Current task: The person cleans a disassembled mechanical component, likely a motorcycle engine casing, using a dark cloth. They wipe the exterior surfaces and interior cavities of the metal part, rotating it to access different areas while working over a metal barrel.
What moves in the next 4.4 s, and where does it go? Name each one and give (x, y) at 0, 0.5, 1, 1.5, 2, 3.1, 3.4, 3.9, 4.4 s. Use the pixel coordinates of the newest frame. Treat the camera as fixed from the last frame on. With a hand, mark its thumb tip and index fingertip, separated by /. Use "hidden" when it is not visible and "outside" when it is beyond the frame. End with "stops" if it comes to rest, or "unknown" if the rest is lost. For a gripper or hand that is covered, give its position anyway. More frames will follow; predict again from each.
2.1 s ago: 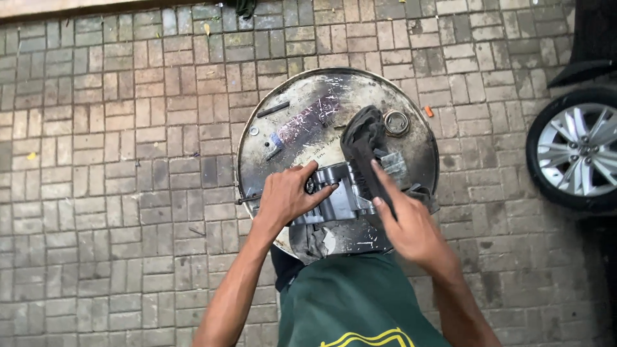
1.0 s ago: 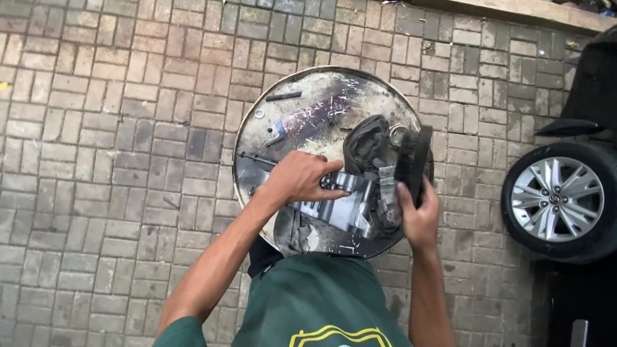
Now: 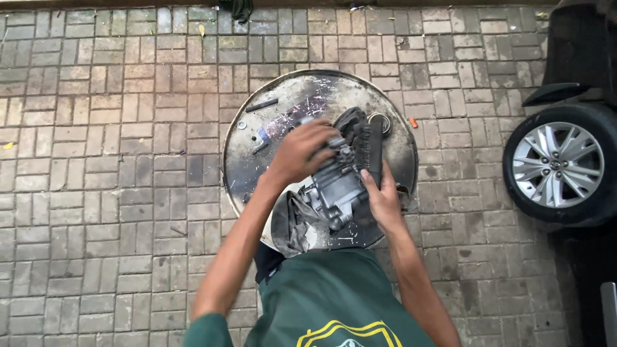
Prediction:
silver metal engine casing: (333, 183) (311, 175) (345, 167) (339, 160) (336, 158) (343, 159) (341, 158) (340, 162) (344, 164)
black hand brush: (370, 151) (354, 153) (390, 178) (374, 178) (377, 171) (325, 191) (336, 207) (328, 201) (326, 198)
left hand: (335, 154)/(338, 135) (332, 231)/(300, 201) (329, 209)/(322, 179) (314, 191)/(311, 167) (303, 171)/(310, 156) (298, 174)/(309, 171) (293, 170)/(309, 172) (296, 174)/(310, 172) (304, 181)/(313, 177)
right hand: (362, 170)/(371, 152) (345, 179)/(350, 159) (372, 201)/(374, 179) (355, 195)/(369, 167) (359, 192)/(366, 171) (339, 218)/(325, 192) (350, 239)/(339, 209) (335, 232)/(333, 201) (336, 229)/(332, 196)

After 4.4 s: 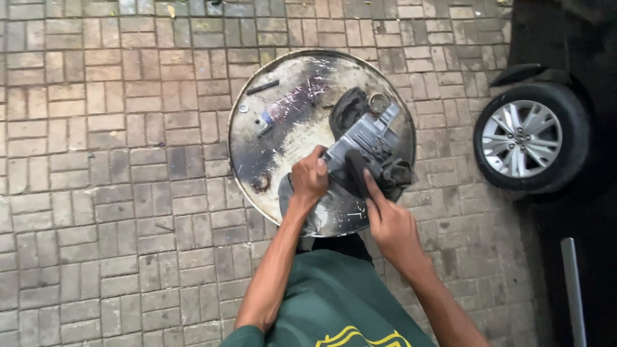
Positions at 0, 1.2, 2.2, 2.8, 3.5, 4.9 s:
silver metal engine casing: (362, 145) (361, 138) (359, 138) (351, 138) (345, 143) (348, 132)
black hand brush: (359, 174) (343, 149) (347, 153) (350, 165) (385, 141) (352, 167)
left hand: (325, 163)/(329, 159) (312, 145)/(321, 147) (307, 144)/(319, 147) (301, 140)/(313, 144) (308, 140)/(319, 140) (309, 137)/(318, 141)
right hand: (371, 203)/(364, 173) (352, 177)/(347, 146) (357, 181)/(352, 151) (363, 191)/(355, 163) (384, 168)/(397, 136) (376, 197)/(359, 168)

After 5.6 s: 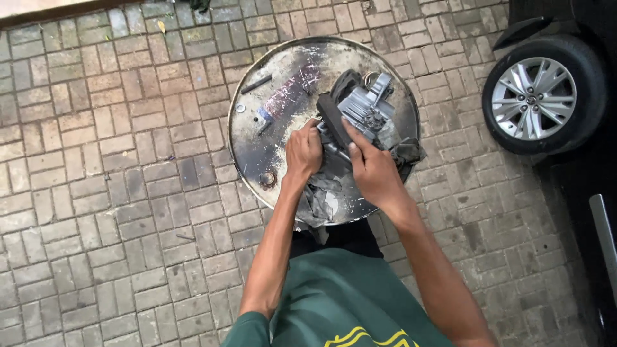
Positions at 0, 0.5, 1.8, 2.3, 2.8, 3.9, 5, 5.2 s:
black hand brush: (335, 121) (335, 122) (335, 129) (328, 124) (334, 121) (355, 146) (351, 144) (343, 125)
left hand: (317, 133)/(324, 134) (324, 141)/(330, 137) (318, 132)/(326, 130) (312, 129)/(319, 125) (319, 129)/(327, 125) (315, 130)/(323, 127) (321, 134)/(328, 130) (318, 127)/(326, 121)
right hand: (356, 142)/(341, 118) (351, 148)/(340, 121) (354, 154)/(343, 129) (349, 146)/(337, 121) (356, 142)/(343, 116) (371, 177)/(362, 145) (363, 171)/(355, 141) (361, 157)/(352, 128)

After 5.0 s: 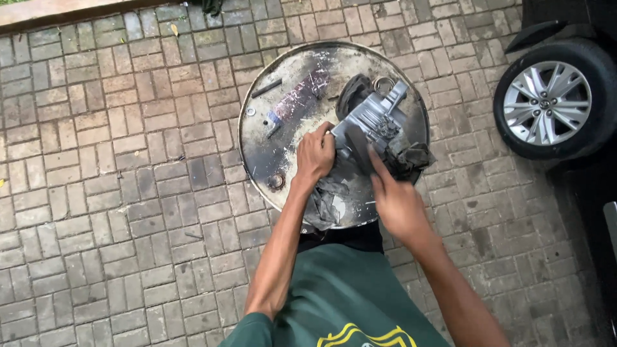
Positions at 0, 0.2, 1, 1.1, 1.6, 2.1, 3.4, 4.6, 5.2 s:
black hand brush: (361, 151) (352, 132) (346, 123) (351, 133) (362, 143) (364, 151) (349, 127) (381, 176) (398, 197)
left hand: (330, 140)/(338, 136) (328, 133)/(335, 127) (332, 137)/(336, 134) (328, 135)/(336, 131) (328, 137)/(334, 136) (326, 133)/(333, 131) (328, 133)/(335, 128) (330, 136)/(336, 133) (321, 122)/(328, 123)
right hand: (372, 178)/(365, 149) (370, 164)/(362, 135) (363, 152)/(355, 124) (366, 162)/(359, 132) (378, 173)/(372, 143) (380, 181)/(374, 150) (365, 156)/(359, 127) (391, 197)/(390, 170) (411, 216)/(402, 221)

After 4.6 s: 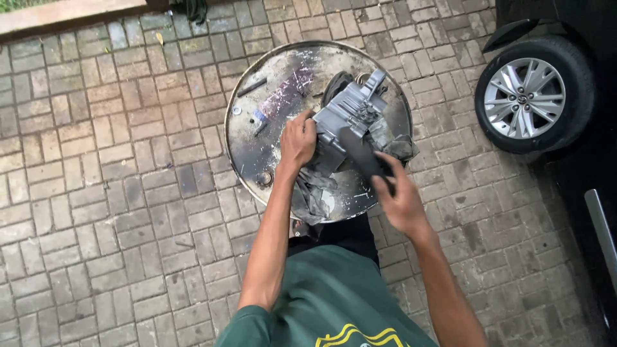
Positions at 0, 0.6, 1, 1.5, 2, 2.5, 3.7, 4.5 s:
black hand brush: (364, 159) (385, 185) (369, 172) (358, 141) (332, 144) (335, 146) (346, 123) (342, 182)
left hand: (314, 125)/(320, 124) (305, 113)/(313, 115) (298, 109)/(309, 118) (293, 109)/(309, 129) (315, 119)/(317, 123) (315, 116)/(319, 129) (319, 118)/(320, 132) (315, 115)/(315, 129)
right hand: (375, 179)/(373, 153) (397, 202)/(390, 208) (373, 196)/(366, 198) (360, 169)/(362, 162) (328, 167)/(318, 171) (335, 164)/(312, 180) (352, 141)/(322, 155) (348, 197)/(331, 214)

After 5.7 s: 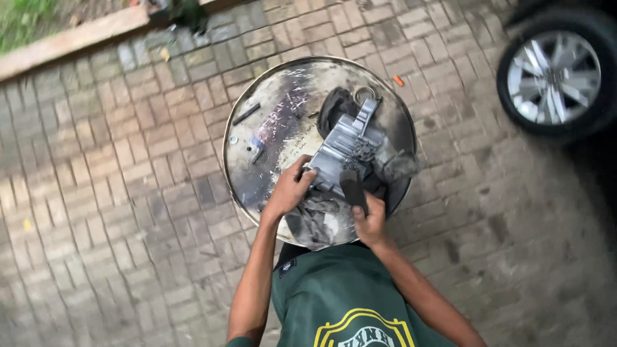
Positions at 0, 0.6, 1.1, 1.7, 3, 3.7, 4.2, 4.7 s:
silver metal engine casing: (346, 152) (348, 154) (327, 164) (317, 160) (310, 155) (323, 159) (315, 155) (322, 149)
black hand brush: (354, 191) (374, 186) (357, 202) (348, 187) (306, 205) (312, 211) (300, 196) (295, 200)
left hand: (316, 171)/(318, 161) (318, 171)/(321, 164) (295, 187)/(302, 178) (286, 184)/(292, 175) (276, 177)/(288, 173) (283, 179)/(294, 173) (294, 155)/(299, 167) (307, 174)/(308, 159)
right hand: (358, 206)/(353, 211) (368, 202)/(348, 203) (353, 215)/(328, 220) (346, 203)/(323, 207) (318, 222)/(305, 238) (318, 226)/(306, 237) (306, 215)/(295, 228) (296, 213)/(301, 207)

